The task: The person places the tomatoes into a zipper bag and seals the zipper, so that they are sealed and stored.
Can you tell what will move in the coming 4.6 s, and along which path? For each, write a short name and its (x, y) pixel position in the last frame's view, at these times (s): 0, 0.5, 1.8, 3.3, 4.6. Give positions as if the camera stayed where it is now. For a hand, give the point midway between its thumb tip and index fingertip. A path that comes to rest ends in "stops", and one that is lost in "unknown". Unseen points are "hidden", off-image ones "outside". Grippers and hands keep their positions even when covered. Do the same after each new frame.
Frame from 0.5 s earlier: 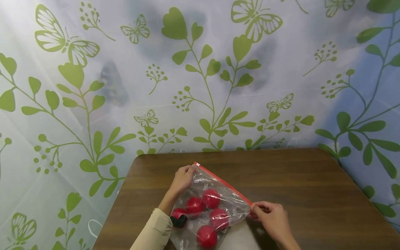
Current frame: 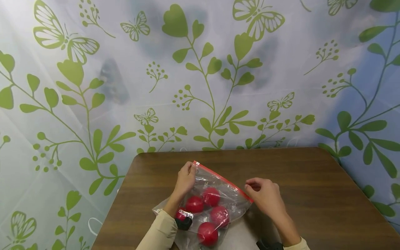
right hand: (248, 186) (216, 167) (201, 165) (220, 179) (250, 199)

